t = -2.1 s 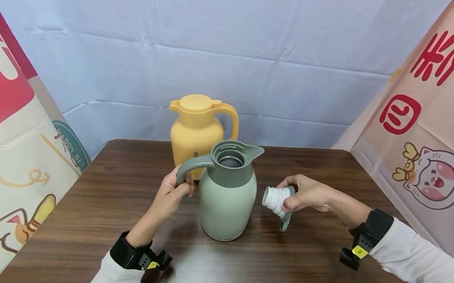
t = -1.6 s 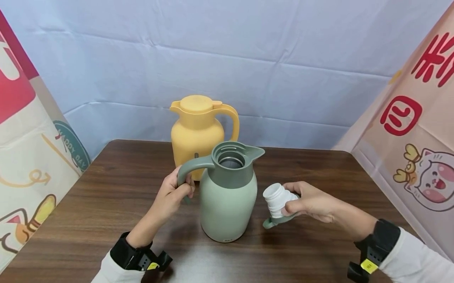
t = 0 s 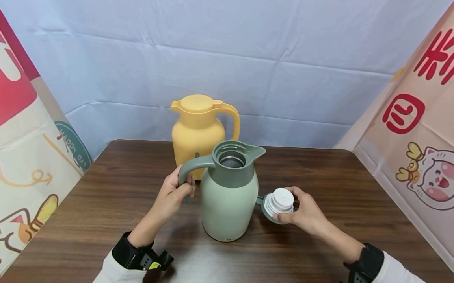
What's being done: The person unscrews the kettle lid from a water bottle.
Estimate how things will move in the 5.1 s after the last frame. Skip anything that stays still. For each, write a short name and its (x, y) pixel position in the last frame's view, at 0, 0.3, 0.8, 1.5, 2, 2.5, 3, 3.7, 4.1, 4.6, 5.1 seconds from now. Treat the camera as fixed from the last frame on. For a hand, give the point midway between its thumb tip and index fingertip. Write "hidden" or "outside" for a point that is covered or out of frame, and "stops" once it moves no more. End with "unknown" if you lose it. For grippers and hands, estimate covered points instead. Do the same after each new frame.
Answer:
green thermos kettle: (229, 195) (229, 195) (229, 195) (230, 194) (229, 195) (244, 184) (259, 168) (272, 152) (274, 146) stops
green lid with white threaded stopper: (279, 205) (273, 214) (270, 221) (270, 221) (271, 221) (281, 209) (294, 195) (300, 178) (298, 170) (295, 165) (297, 163)
left hand: (197, 185) (197, 184) (197, 185) (196, 185) (197, 182) (217, 177) (238, 162) (255, 144) (256, 138) (259, 136) (263, 139)
right hand: (283, 203) (278, 213) (276, 221) (276, 222) (277, 221) (287, 210) (299, 195) (307, 178) (304, 170) (303, 166) (305, 164)

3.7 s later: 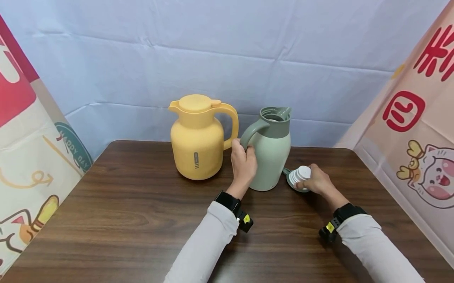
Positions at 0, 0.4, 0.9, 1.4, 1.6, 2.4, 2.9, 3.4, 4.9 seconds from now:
green thermos kettle: (270, 151) (272, 146) (273, 143) stops
green lid with white threaded stopper: (299, 178) (297, 169) (295, 165) (297, 162) stops
left hand: (253, 144) (254, 137) (257, 136) (261, 138) (265, 139) (269, 145) (265, 153) (261, 163) (241, 182)
right hand: (306, 177) (304, 169) (302, 165) (305, 163) (305, 163) (307, 163) (309, 154) (305, 155) (284, 177)

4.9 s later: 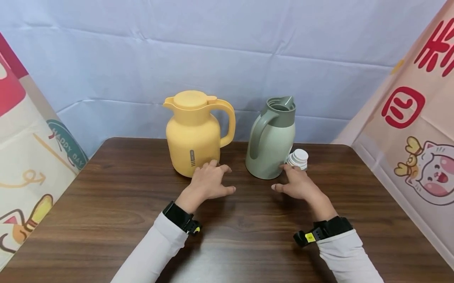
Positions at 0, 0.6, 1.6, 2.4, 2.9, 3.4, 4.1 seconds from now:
left hand: (238, 180) (220, 179) (192, 178) (175, 176) (170, 172) (167, 164) (167, 163)
right hand: (281, 175) (263, 179) unknown

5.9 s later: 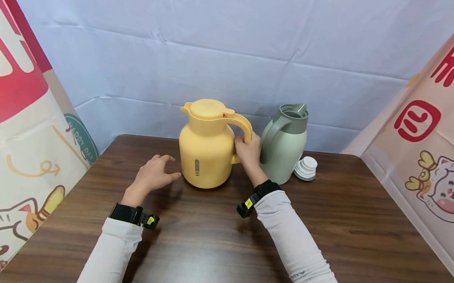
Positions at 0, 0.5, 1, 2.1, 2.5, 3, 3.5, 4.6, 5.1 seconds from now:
yellow thermos kettle: (206, 147) (207, 149) (211, 152) (226, 169) (231, 173) (238, 178) (245, 181) (251, 185) (251, 185)
yellow kettle lid: (208, 108) (209, 110) (215, 113) (231, 129) (236, 133) (244, 138) (252, 141) (259, 144) (259, 145)
left hand: (183, 168) (182, 170) (182, 175) (190, 184) (196, 186) (203, 187) (209, 189) (214, 193) (215, 192)
right hand: (246, 142) (246, 148) (248, 156) (269, 168) (275, 171) (284, 175) (292, 177) (298, 179) (297, 179)

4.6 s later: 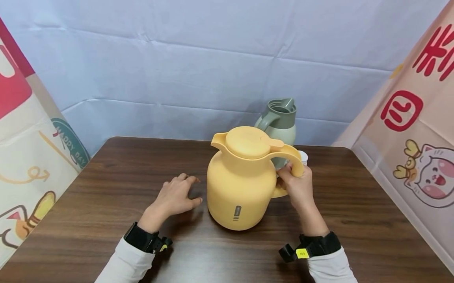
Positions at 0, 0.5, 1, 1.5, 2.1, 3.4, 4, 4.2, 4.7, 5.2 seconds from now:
left hand: (206, 191) (207, 190) (202, 180) (208, 166) (219, 154) (262, 143) (276, 144) (278, 145) (281, 145) (283, 144)

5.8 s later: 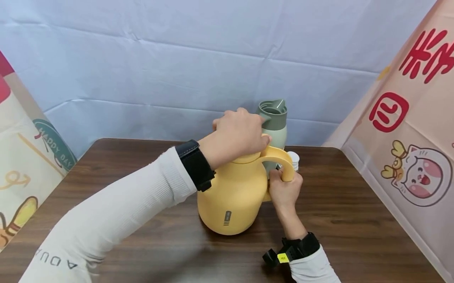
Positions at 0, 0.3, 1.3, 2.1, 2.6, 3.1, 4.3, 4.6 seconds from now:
left hand: (266, 137) (258, 132) (240, 125) (221, 141) (224, 156) (240, 169) (278, 155) (277, 145)

